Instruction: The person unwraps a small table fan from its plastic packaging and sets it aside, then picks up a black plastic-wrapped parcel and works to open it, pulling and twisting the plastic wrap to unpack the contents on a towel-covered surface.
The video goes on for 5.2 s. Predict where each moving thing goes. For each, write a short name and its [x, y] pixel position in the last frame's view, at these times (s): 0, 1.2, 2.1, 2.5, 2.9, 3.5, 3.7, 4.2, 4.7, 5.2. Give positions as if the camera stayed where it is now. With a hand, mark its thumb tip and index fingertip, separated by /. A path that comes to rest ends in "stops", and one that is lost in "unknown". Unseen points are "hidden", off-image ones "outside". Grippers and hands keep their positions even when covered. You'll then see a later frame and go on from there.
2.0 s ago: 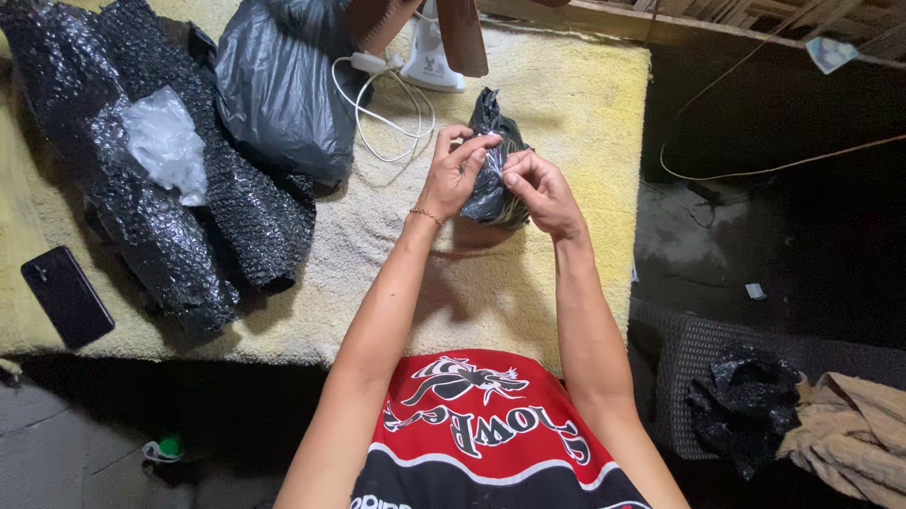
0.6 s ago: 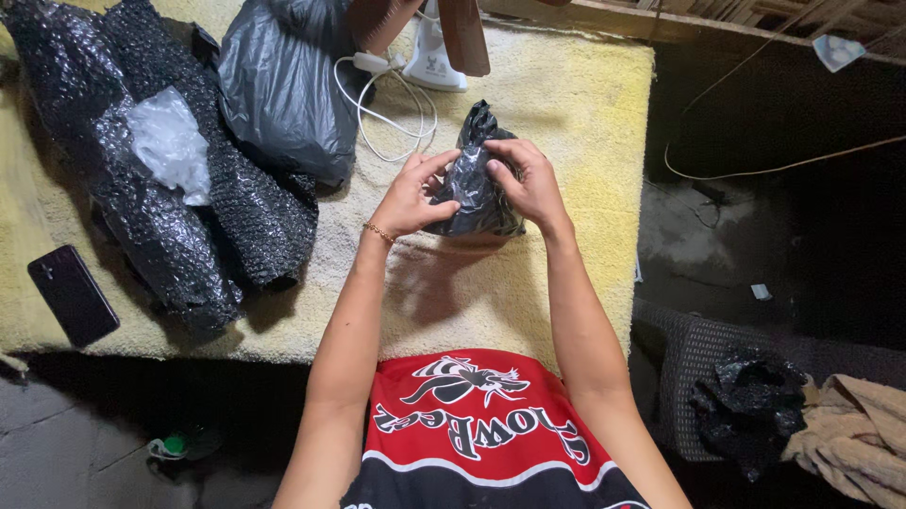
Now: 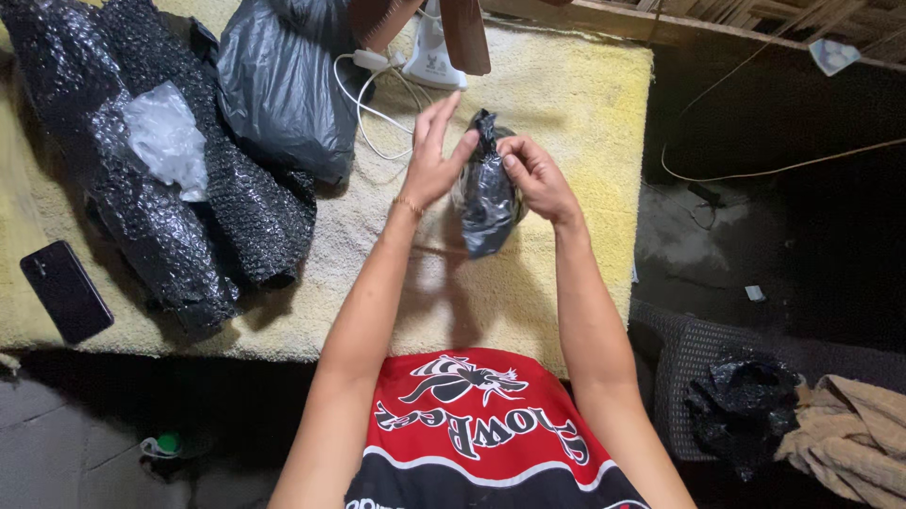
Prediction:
black plastic-wrapped parcel: [488, 191] [480, 180] [472, 173] [452, 177] [450, 184] [460, 185] [459, 202] [457, 206] [461, 207] [465, 211]
left hand: [478, 139]/[466, 107] [482, 120]/[474, 135] [455, 125]/[458, 141] [464, 139]/[460, 159] [475, 158]/[476, 136] [495, 156]/[488, 146] [493, 156]/[486, 149] [476, 151]/[470, 150] [469, 152]/[462, 151] [471, 159]/[464, 155]
right hand: [504, 160]/[502, 159] [504, 152]/[505, 157] [493, 158]/[497, 150] [499, 154]/[501, 144] [508, 147]/[508, 150] [513, 145]/[508, 149] [511, 145]/[507, 149] [499, 175]/[501, 157] [489, 167]/[501, 156] [485, 165]/[494, 162]

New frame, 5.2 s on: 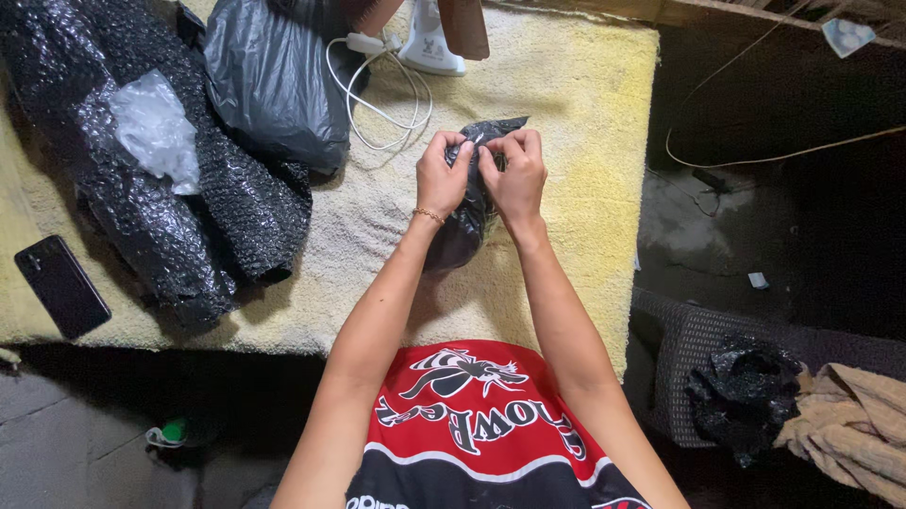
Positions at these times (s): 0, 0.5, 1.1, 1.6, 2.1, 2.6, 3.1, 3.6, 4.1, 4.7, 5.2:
black plastic-wrapped parcel: [463, 198] [464, 197] [464, 198] [449, 188] [444, 182] [448, 183] [448, 183] [441, 178] [460, 154] [462, 143] [450, 186]
left hand: [469, 144]/[461, 140] [474, 146]/[466, 141] [469, 147]/[462, 140] [434, 136]/[424, 126] [435, 166]/[420, 126] [433, 169]/[433, 139] [430, 168]/[431, 143] [449, 208]/[427, 139] [455, 209]/[435, 133] [459, 203]/[439, 127] [430, 154]/[429, 138]
right hand: [483, 150]/[492, 147] [488, 146]/[495, 144] [493, 140]/[498, 137] [480, 172]/[498, 136] [476, 181]/[486, 153] [479, 181]/[478, 161] [478, 191]/[466, 174] [468, 188]/[468, 161] [478, 185]/[491, 145] [478, 177]/[474, 150] [483, 183]/[477, 165]

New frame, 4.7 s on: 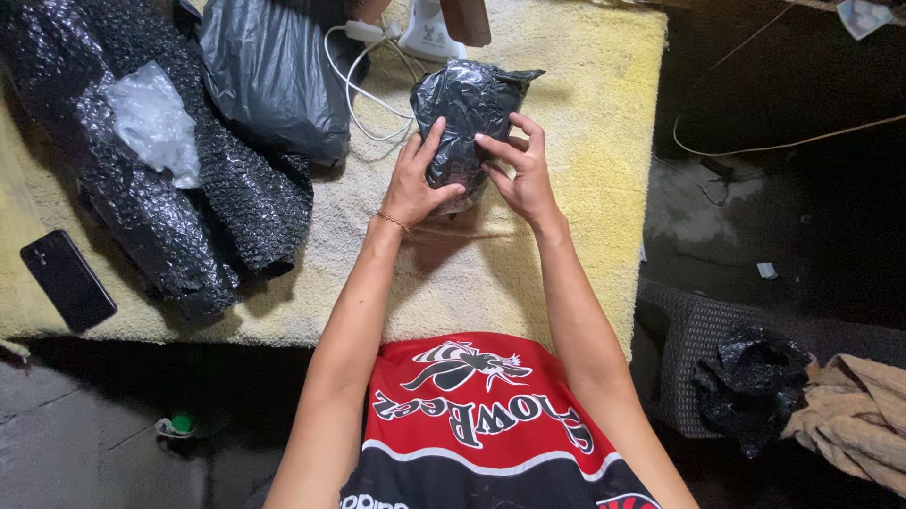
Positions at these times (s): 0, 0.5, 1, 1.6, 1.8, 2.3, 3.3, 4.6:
black plastic-wrapped parcel: [466, 133] [454, 177] [450, 172] [452, 168] [453, 157] [455, 141] [460, 135] [469, 199]
left hand: [463, 194]/[442, 116] [433, 144]/[432, 128] [423, 126]/[424, 119] [422, 121]/[423, 117] [420, 112]/[421, 114] [453, 172]/[436, 98] [437, 136]/[433, 94] [451, 127]/[435, 146]
right hand: [482, 168]/[478, 139] [487, 173]/[481, 155] [488, 172]/[482, 152] [475, 210]/[482, 129] [474, 197]/[488, 120] [485, 172]/[497, 116] [504, 143]/[504, 114] [506, 158]/[503, 145]

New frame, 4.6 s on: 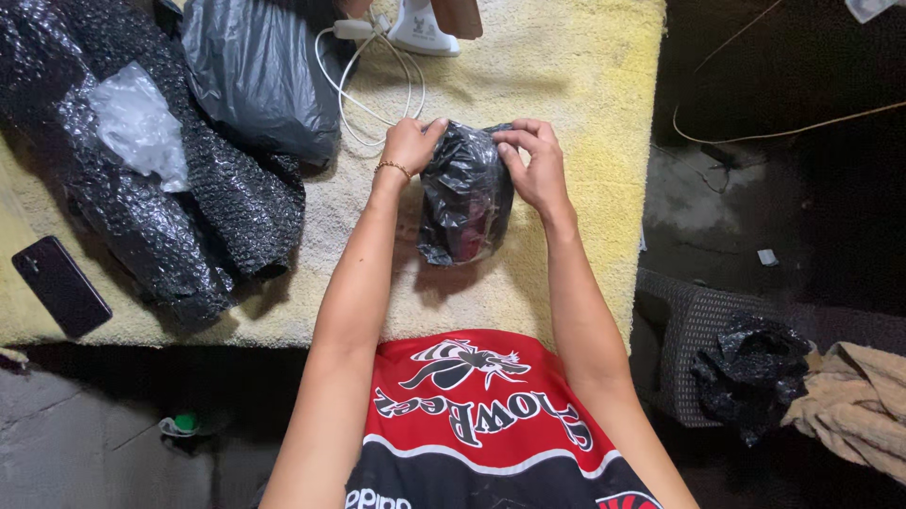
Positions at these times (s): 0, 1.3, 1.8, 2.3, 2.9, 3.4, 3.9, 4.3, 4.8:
black plastic-wrapped parcel: [464, 192] [471, 169] [461, 164] [443, 136] [446, 131] [444, 128] [448, 136] [447, 133] [439, 127]
left hand: [445, 119]/[429, 138] [460, 172]/[453, 169] [449, 138]/[447, 153] [431, 96]/[430, 115] [473, 184]/[459, 98] [467, 182]/[460, 105] [459, 118]/[464, 115] [454, 105]/[458, 109] [475, 134]/[462, 127]
right hand: [501, 150]/[498, 136] [491, 157]/[489, 134] [505, 142]/[500, 133] [487, 175]/[491, 163] [497, 156]/[495, 150] [498, 156]/[494, 147] [498, 136]/[506, 132] [497, 130]/[505, 130] [491, 125]/[494, 121]

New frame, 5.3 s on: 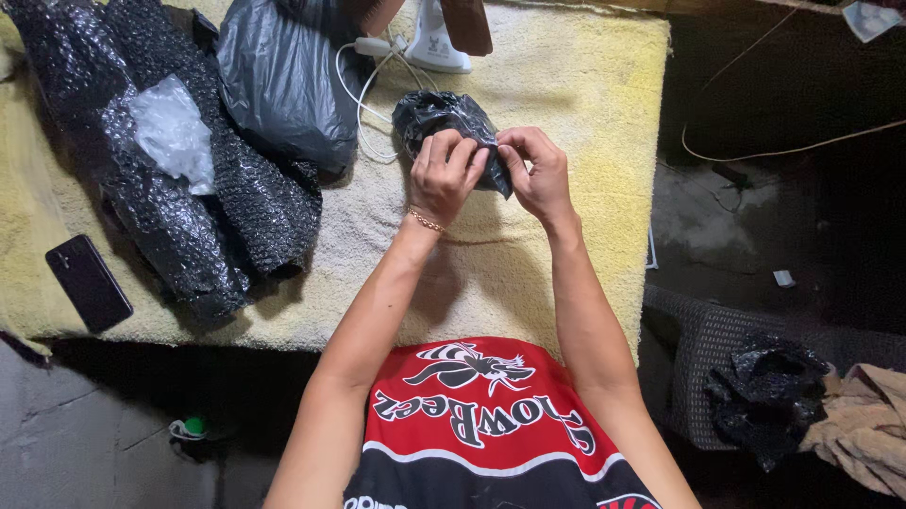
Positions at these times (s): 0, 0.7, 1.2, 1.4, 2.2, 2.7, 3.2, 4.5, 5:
black plastic-wrapped parcel: [450, 140] [458, 125] [458, 135] [461, 137] [462, 153] [459, 157] [460, 156] [469, 168] [467, 172]
left hand: [483, 150]/[472, 143] [475, 140]/[477, 133] [461, 140]/[459, 136] [458, 136]/[458, 115] [472, 140]/[473, 145] [482, 145]/[483, 149] [493, 146]/[490, 151] [443, 125]/[451, 131] [445, 128]/[452, 132]
right hand: [502, 145]/[501, 141] [503, 145]/[503, 140] [508, 153]/[505, 148] [517, 153]/[515, 152] [530, 148]/[526, 147] [516, 140]/[515, 130] [506, 131]/[510, 135] [498, 158]/[494, 147] [474, 186]/[469, 148]

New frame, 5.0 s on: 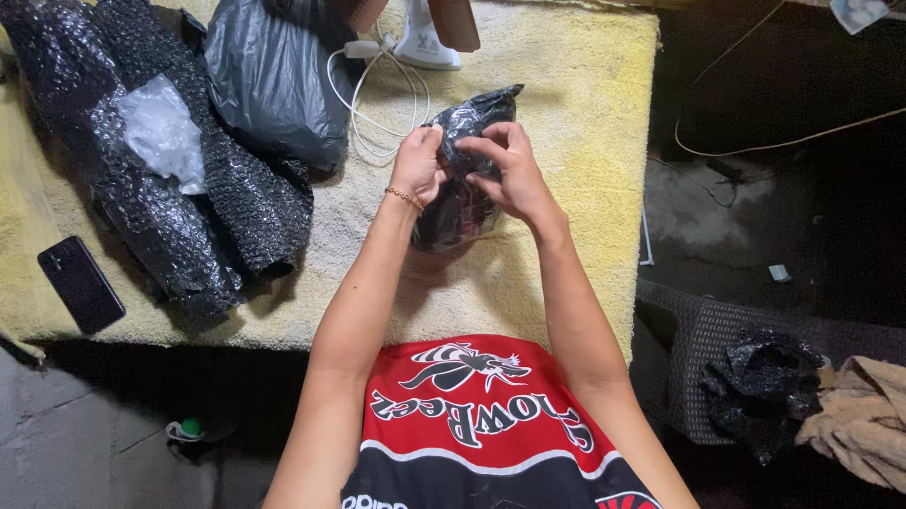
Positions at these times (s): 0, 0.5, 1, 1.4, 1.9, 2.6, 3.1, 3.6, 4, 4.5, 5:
left hand: [437, 126]/[445, 130] [450, 113]/[454, 130] [469, 145]/[460, 149] [462, 145]/[454, 143] [473, 153]/[464, 153] [440, 141]/[428, 143] [430, 145]/[429, 137] [438, 142]/[435, 136] [435, 141]/[434, 137] [441, 162]/[424, 145] [454, 182]/[440, 158]
right hand: [467, 183]/[461, 145] [474, 140]/[478, 139] [496, 151]/[480, 133] [489, 146]/[494, 137] [481, 151]/[488, 151] [502, 135]/[500, 140] [496, 148]/[491, 128] [469, 173]/[460, 153] [469, 185]/[467, 173] [474, 208]/[461, 189] [470, 220]/[466, 202]

